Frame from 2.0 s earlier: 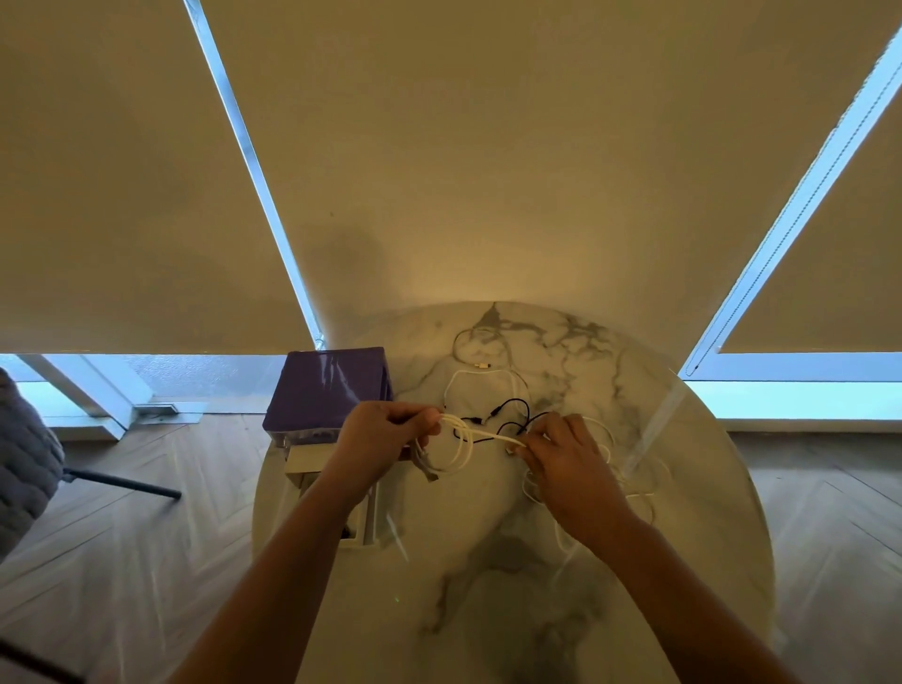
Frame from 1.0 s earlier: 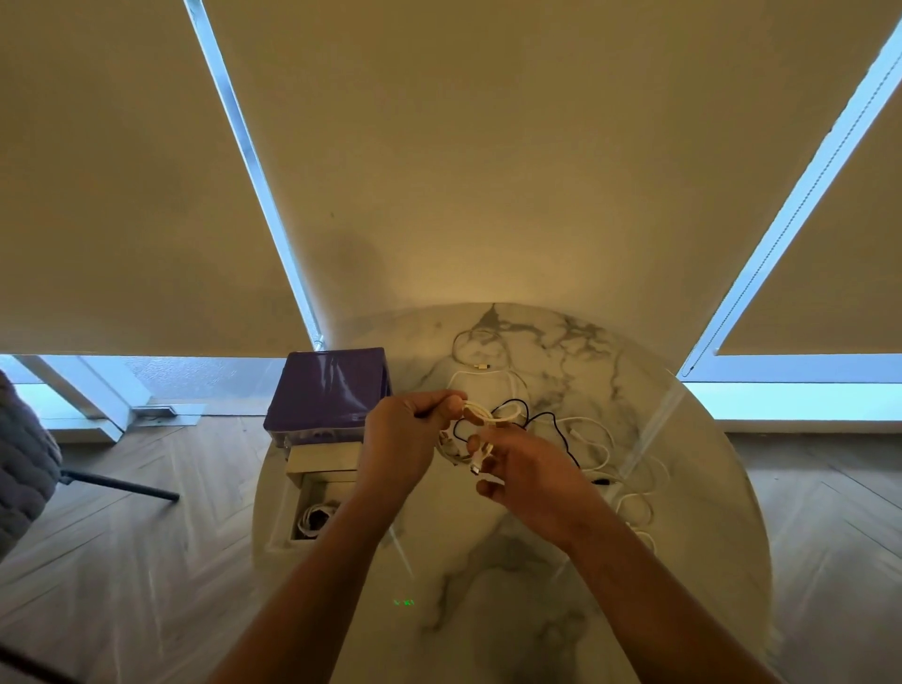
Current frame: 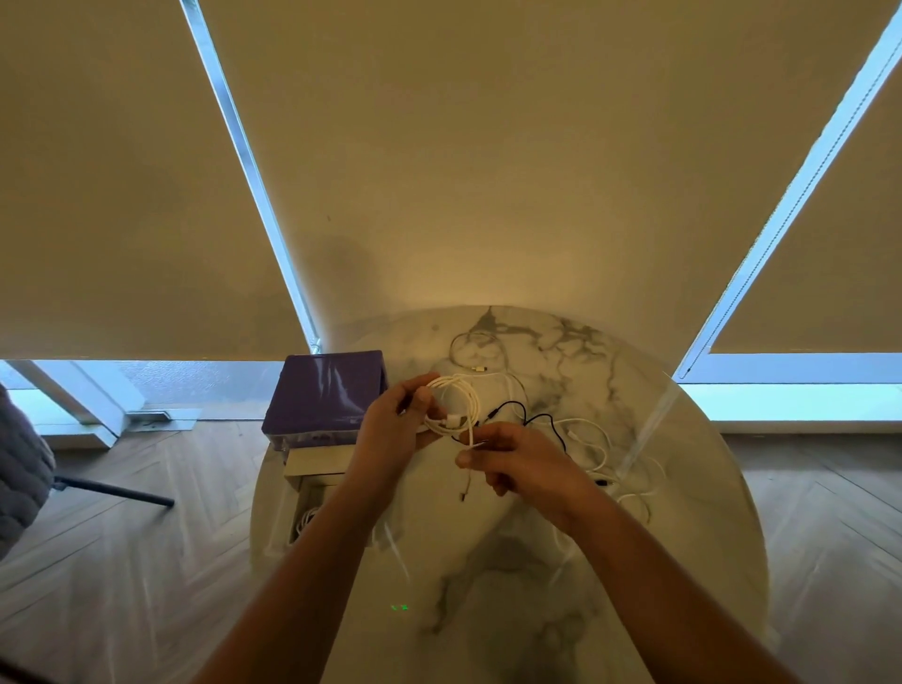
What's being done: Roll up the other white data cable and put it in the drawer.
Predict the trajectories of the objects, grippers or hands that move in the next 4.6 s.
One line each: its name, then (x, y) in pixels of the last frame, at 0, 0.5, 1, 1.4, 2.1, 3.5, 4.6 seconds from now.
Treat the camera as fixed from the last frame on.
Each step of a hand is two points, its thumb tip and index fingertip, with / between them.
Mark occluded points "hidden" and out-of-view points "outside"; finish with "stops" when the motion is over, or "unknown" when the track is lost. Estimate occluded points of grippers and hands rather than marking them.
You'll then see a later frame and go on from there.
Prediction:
long white data cable: (451, 405) (434, 406) (450, 420) (460, 441) (455, 436) (463, 437) (462, 456)
left hand: (426, 390)/(438, 376) (441, 416)/(430, 385) (464, 439)/(447, 405) (454, 411)/(465, 423) (456, 392)/(464, 405) (463, 398)/(472, 413) (459, 427)/(473, 440)
right hand: (458, 461)/(457, 441) (474, 471)/(469, 451) (472, 438)/(469, 447) (482, 435)/(481, 437) (481, 416)/(469, 403) (490, 424)/(476, 416) (476, 465)/(467, 450)

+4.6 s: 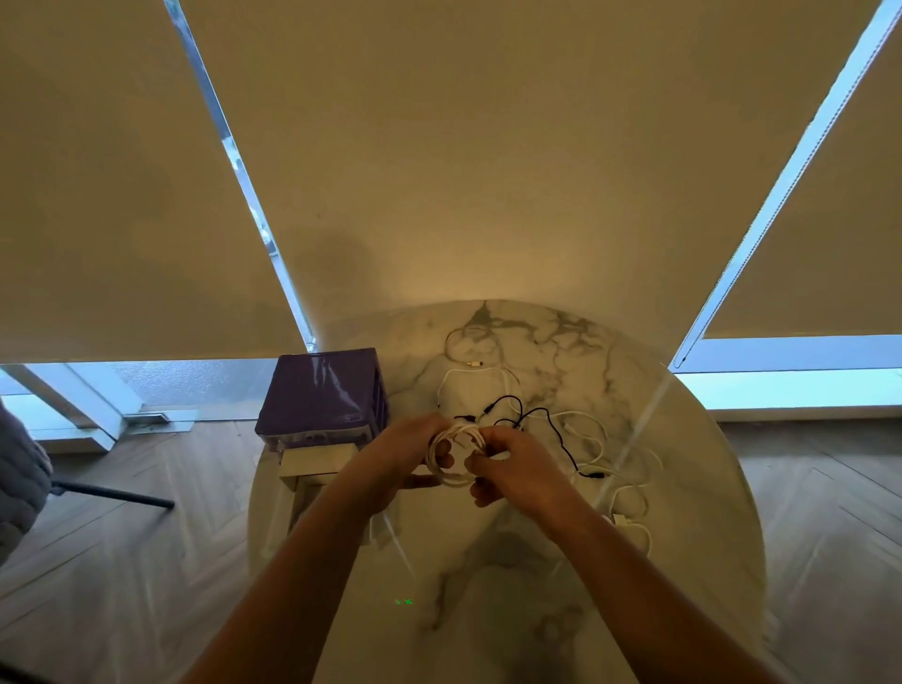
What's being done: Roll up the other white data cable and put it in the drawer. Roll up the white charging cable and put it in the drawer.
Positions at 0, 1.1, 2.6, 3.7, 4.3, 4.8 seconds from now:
long white data cable: (455, 453) (435, 452) (329, 507) (307, 508) (320, 506) (320, 506)
left hand: (452, 424)/(466, 437) (422, 428)/(437, 436) (285, 523)/(278, 515) (285, 537)/(278, 529) (429, 500)/(427, 501) (483, 528)/(483, 529)
right hand: (470, 462)/(461, 446) (451, 445)/(457, 445) (344, 499)/(348, 493) (326, 510)/(322, 500) (507, 492)/(507, 499) (544, 511)/(543, 487)

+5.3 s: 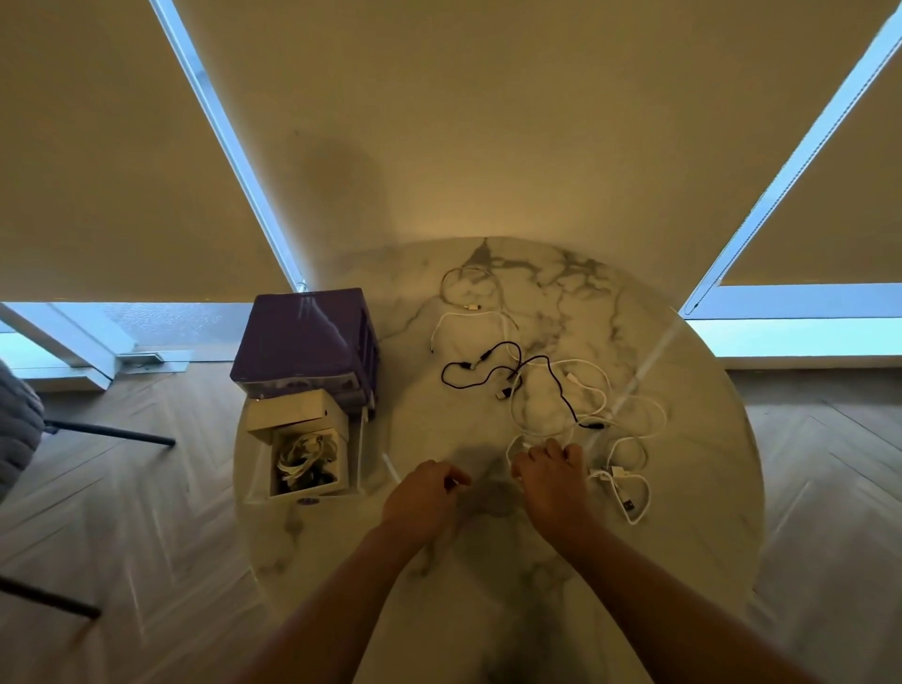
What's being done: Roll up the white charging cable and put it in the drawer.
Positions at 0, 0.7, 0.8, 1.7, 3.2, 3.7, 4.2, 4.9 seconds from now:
short white charging cable: (519, 450) (489, 444) (496, 436) (461, 438) (470, 410) (476, 401) (463, 399) (458, 407)
left hand: (460, 484)/(470, 477) (460, 448)/(463, 439) (458, 458)/(455, 436) (416, 406)/(446, 408) (447, 386)/(454, 420) (431, 375)/(456, 399) (446, 381)/(464, 402) (445, 383)/(466, 400)
right hand: (528, 476)/(517, 459) (512, 439)/(499, 433) (521, 433)/(509, 424) (496, 460)/(459, 443) (477, 401)/(460, 388) (508, 400)/(484, 384) (475, 397)/(467, 386) (465, 398)/(454, 397)

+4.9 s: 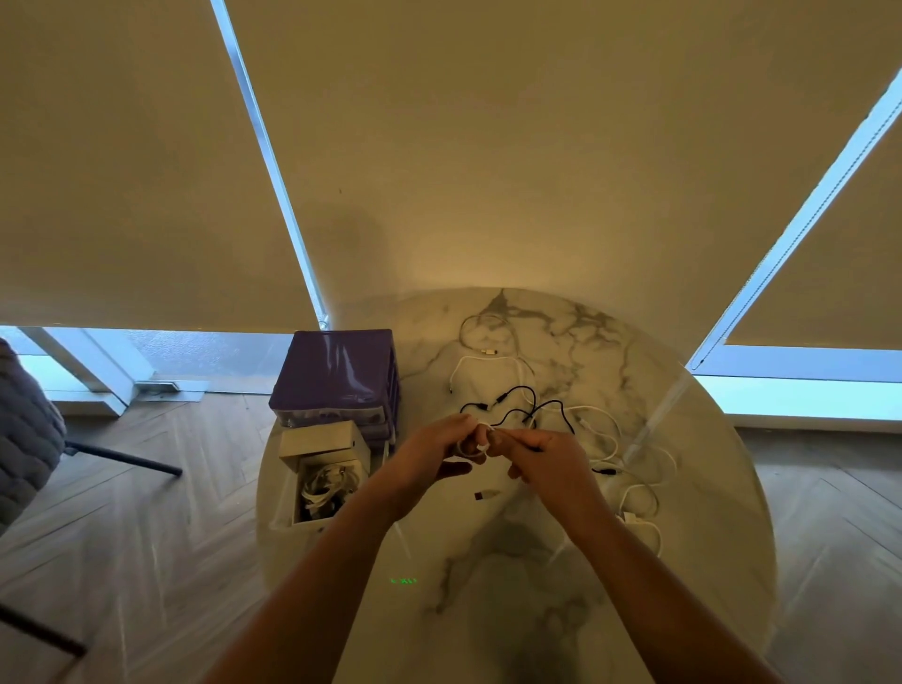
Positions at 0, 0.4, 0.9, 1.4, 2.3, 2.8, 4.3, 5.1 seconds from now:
short white charging cable: (482, 443) (485, 444) (488, 439) (487, 441) (491, 415) (497, 418) (481, 415) (484, 425)
left hand: (474, 418)/(491, 436) (481, 421)/(476, 424) (482, 435)/(485, 419) (479, 428)/(482, 437) (462, 411)/(468, 406) (478, 423)/(485, 418) (470, 406)/(475, 397) (474, 409)/(479, 408)
right hand: (491, 433)/(482, 432) (499, 435)/(495, 440) (497, 434)/(492, 439) (496, 433)/(489, 442) (510, 437)/(493, 441) (511, 419)/(495, 421) (483, 433)/(479, 445) (499, 439)/(487, 424)

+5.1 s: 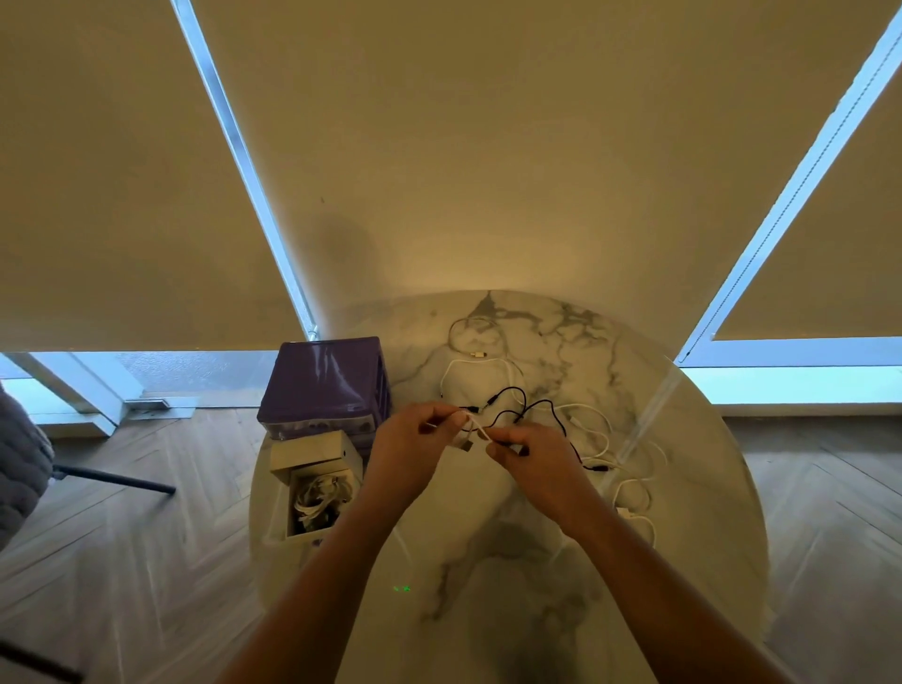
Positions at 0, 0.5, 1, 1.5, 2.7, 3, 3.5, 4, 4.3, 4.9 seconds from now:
short white charging cable: (472, 429) (475, 449) (484, 445) (488, 424) (482, 434) (472, 440) (477, 445) (480, 442) (484, 440) (472, 448)
left hand: (461, 413)/(467, 412) (458, 434)/(469, 436) (465, 433)/(476, 431) (467, 418)/(477, 414) (471, 413)/(474, 416) (467, 417)/(481, 416) (474, 421)/(483, 426) (475, 417)/(485, 418) (486, 422)/(499, 417) (463, 428)/(476, 430)
right hand: (488, 442)/(475, 427) (497, 447)/(495, 439) (493, 436)/(481, 430) (479, 442)/(495, 420) (489, 439)/(486, 439) (485, 440)/(486, 440) (495, 437)/(486, 424) (480, 440)/(483, 422) (478, 450)/(472, 438) (478, 460)/(469, 438)

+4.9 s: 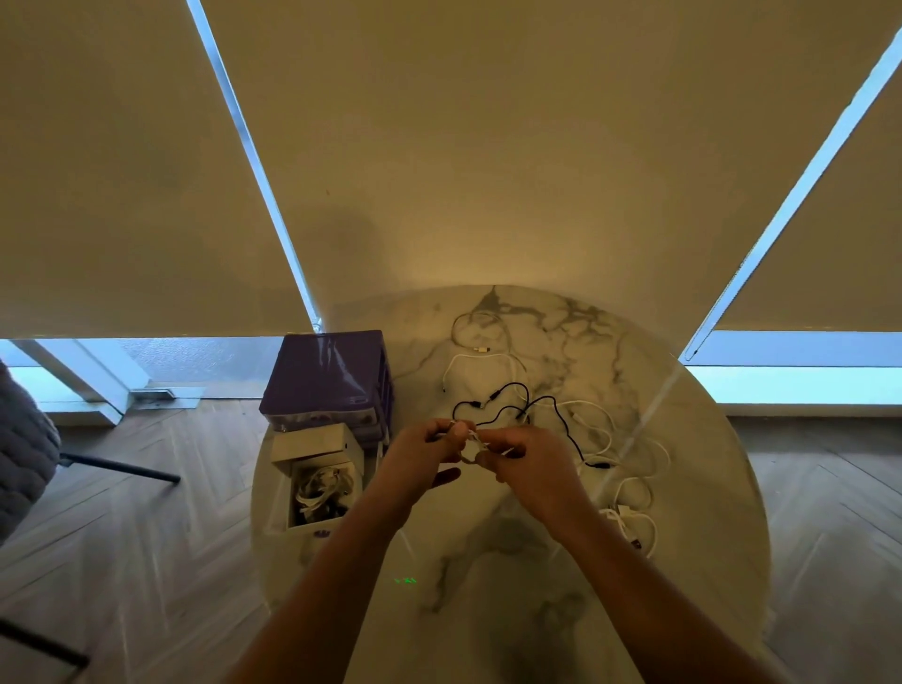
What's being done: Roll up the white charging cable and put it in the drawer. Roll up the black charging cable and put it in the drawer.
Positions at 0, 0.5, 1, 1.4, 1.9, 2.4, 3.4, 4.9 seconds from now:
short white charging cable: (472, 443) (467, 450) (442, 444) (376, 470) (322, 478) (316, 480) (324, 476) (324, 476)
left hand: (464, 422)/(476, 425) (459, 430)/(470, 435) (438, 433)/(442, 433) (368, 467)/(373, 469) (295, 509)/(280, 506) (299, 518)/(281, 514) (439, 455)/(439, 453) (456, 438)/(465, 452)
right hand: (477, 454)/(469, 432) (475, 454)/(471, 437) (457, 444)/(454, 432) (387, 471)/(393, 470) (334, 474)/(343, 480) (329, 472)/(345, 484) (501, 417)/(491, 406) (498, 442)/(483, 428)

